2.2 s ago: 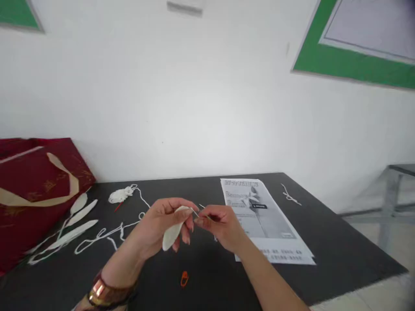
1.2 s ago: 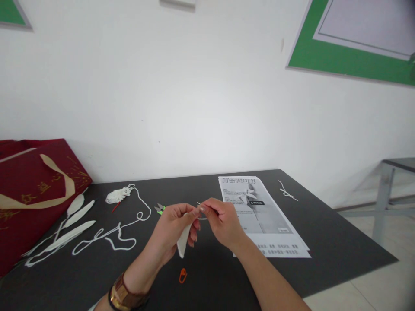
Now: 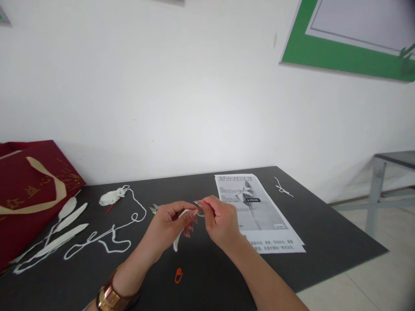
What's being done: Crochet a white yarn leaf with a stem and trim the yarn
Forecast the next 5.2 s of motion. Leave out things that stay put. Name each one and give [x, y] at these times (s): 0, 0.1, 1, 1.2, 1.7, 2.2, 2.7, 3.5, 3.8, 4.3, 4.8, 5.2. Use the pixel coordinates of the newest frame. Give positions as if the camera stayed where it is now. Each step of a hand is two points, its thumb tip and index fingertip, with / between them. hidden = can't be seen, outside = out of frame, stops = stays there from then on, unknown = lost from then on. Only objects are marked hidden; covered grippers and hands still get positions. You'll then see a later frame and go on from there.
white crocheted leaf with stem: [179, 232] [178, 227] [168, 240] [170, 242] [167, 236] [166, 231] [169, 239] [164, 228] [162, 227] [161, 225] [161, 225] [165, 230]
left hand: [199, 213]/[199, 215] [195, 209]/[195, 214] [194, 213]/[190, 221] [197, 220]/[190, 227] [190, 206]/[188, 210] [187, 205]/[185, 211] [194, 223]/[193, 228] [186, 206]/[186, 212] [184, 205]/[184, 211] [183, 201]/[183, 205] [181, 201]/[179, 210] [186, 209]/[182, 220]
right hand: [202, 203]/[199, 209] [200, 202]/[198, 210] [193, 219]/[193, 220] [195, 215]/[196, 218] [192, 221]/[190, 227] [191, 216]/[189, 225] [198, 213]/[198, 216] [201, 206]/[198, 212] [203, 204]/[201, 206] [206, 202]/[204, 205] [206, 200]/[205, 204] [203, 198]/[202, 202]

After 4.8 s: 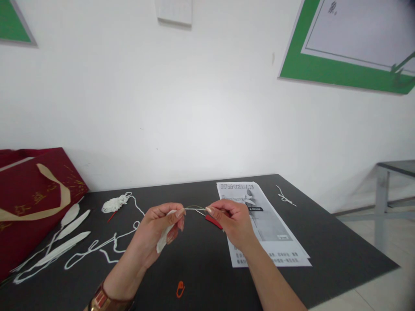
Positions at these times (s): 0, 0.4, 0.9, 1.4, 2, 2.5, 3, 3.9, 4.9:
white crocheted leaf with stem: [165, 234] [168, 239] [174, 241] [169, 231] [177, 221] [172, 222] [169, 236] [173, 242] [177, 246]
left hand: [185, 210]/[183, 218] [190, 218]/[185, 229] [194, 217]/[191, 230] [185, 207]/[186, 212] [191, 215]/[195, 221] [190, 213]/[192, 213] [188, 213]/[190, 214] [194, 216]/[195, 219] [197, 219]/[197, 228]
right hand: [209, 209]/[208, 213] [206, 207]/[205, 211] [192, 220]/[192, 228] [185, 229]/[182, 235] [212, 209]/[206, 210] [216, 200]/[213, 199] [201, 208]/[199, 213] [186, 220]/[189, 232] [203, 211]/[200, 216]

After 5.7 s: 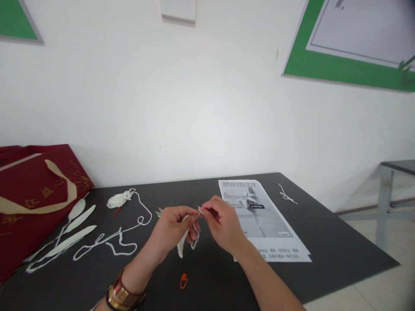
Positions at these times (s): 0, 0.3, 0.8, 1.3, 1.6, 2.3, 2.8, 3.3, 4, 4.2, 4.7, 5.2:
white crocheted leaf with stem: [182, 240] [182, 237] [183, 240] [188, 242] [190, 242] [179, 224] [175, 228] [176, 227] [176, 231] [181, 226] [182, 234] [179, 230]
left hand: [200, 213]/[201, 222] [200, 215]/[202, 214] [202, 216]/[205, 216] [202, 213]/[202, 219] [201, 215]/[203, 219] [187, 201]/[187, 207] [186, 204]/[182, 210] [190, 204]/[189, 211] [196, 205]/[193, 217] [187, 198]/[194, 212] [195, 208]/[194, 217] [194, 207]/[195, 213]
right hand: [204, 210]/[202, 214] [203, 210]/[199, 210] [201, 212]/[204, 215] [204, 208]/[204, 213] [204, 206]/[204, 212] [196, 213]/[189, 219] [192, 235]/[182, 217] [187, 222]/[190, 205] [195, 213]/[188, 211] [195, 212]/[190, 211] [198, 209]/[198, 214] [193, 216]/[195, 220]

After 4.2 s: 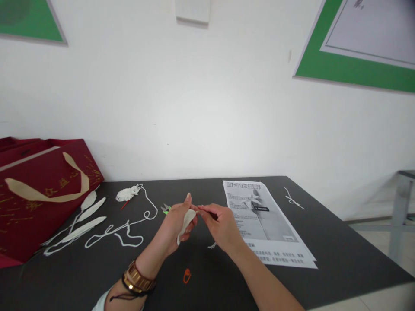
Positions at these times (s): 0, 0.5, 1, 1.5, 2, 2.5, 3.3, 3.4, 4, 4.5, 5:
white crocheted leaf with stem: [186, 222] [187, 230] [185, 226] [187, 215] [177, 238] [179, 236] [181, 236] [180, 233] [175, 234] [173, 240] [176, 232]
left hand: [193, 195]/[200, 210] [201, 206]/[199, 215] [200, 204]/[201, 211] [197, 209]/[199, 213] [202, 211]/[195, 219] [200, 205]/[197, 214] [197, 203]/[194, 214] [195, 200]/[193, 210] [199, 207]/[197, 216] [202, 213]/[194, 218] [194, 199]/[192, 210]
right hand: [200, 210]/[195, 208] [204, 207]/[203, 212] [199, 214]/[200, 218] [195, 222]/[195, 223] [208, 210]/[209, 213] [211, 207]/[212, 212] [203, 218]/[203, 222] [201, 222]/[199, 226] [199, 219]/[199, 222] [206, 209]/[206, 211] [204, 213]/[204, 218]

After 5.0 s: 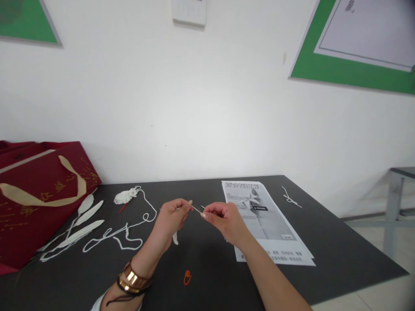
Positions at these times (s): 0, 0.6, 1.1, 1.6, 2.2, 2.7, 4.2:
white crocheted leaf with stem: [176, 234] [170, 235] [171, 240] [172, 244] [175, 235] [186, 209] [187, 194]
left hand: [193, 201]/[191, 211] [193, 203]/[189, 213] [197, 211]/[195, 221] [199, 213]/[196, 224] [196, 215]/[192, 224] [186, 205]/[192, 193] [198, 204]/[198, 210]
right hand: [203, 214]/[204, 219] [210, 205]/[210, 210] [205, 209]/[202, 213] [196, 218]/[197, 227] [205, 220]/[200, 225] [205, 211]/[200, 217] [203, 215]/[199, 223]

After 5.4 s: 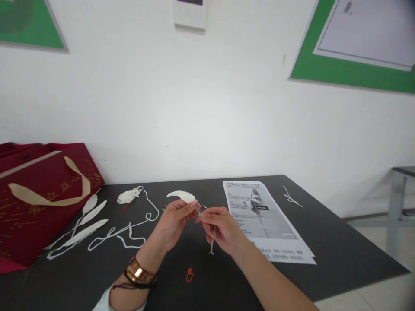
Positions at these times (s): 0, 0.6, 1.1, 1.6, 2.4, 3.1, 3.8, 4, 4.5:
white crocheted leaf with stem: [183, 196] [170, 195] [166, 192] [161, 191] [163, 191] [164, 191] [171, 196] [179, 200] [179, 197]
left hand: [197, 203]/[199, 209] [186, 197]/[185, 202] [182, 195]/[181, 198] [178, 192]/[177, 197] [182, 194]/[182, 201] [182, 195]/[182, 201] [190, 200]/[191, 201] [197, 206]/[195, 204] [195, 202]/[196, 207]
right hand: [201, 214]/[198, 220] [198, 215]/[198, 222] [207, 215]/[204, 223] [205, 218]/[203, 230] [204, 215]/[199, 220] [207, 213]/[201, 221] [190, 228]/[197, 206] [198, 217]/[196, 217] [204, 217]/[196, 217]

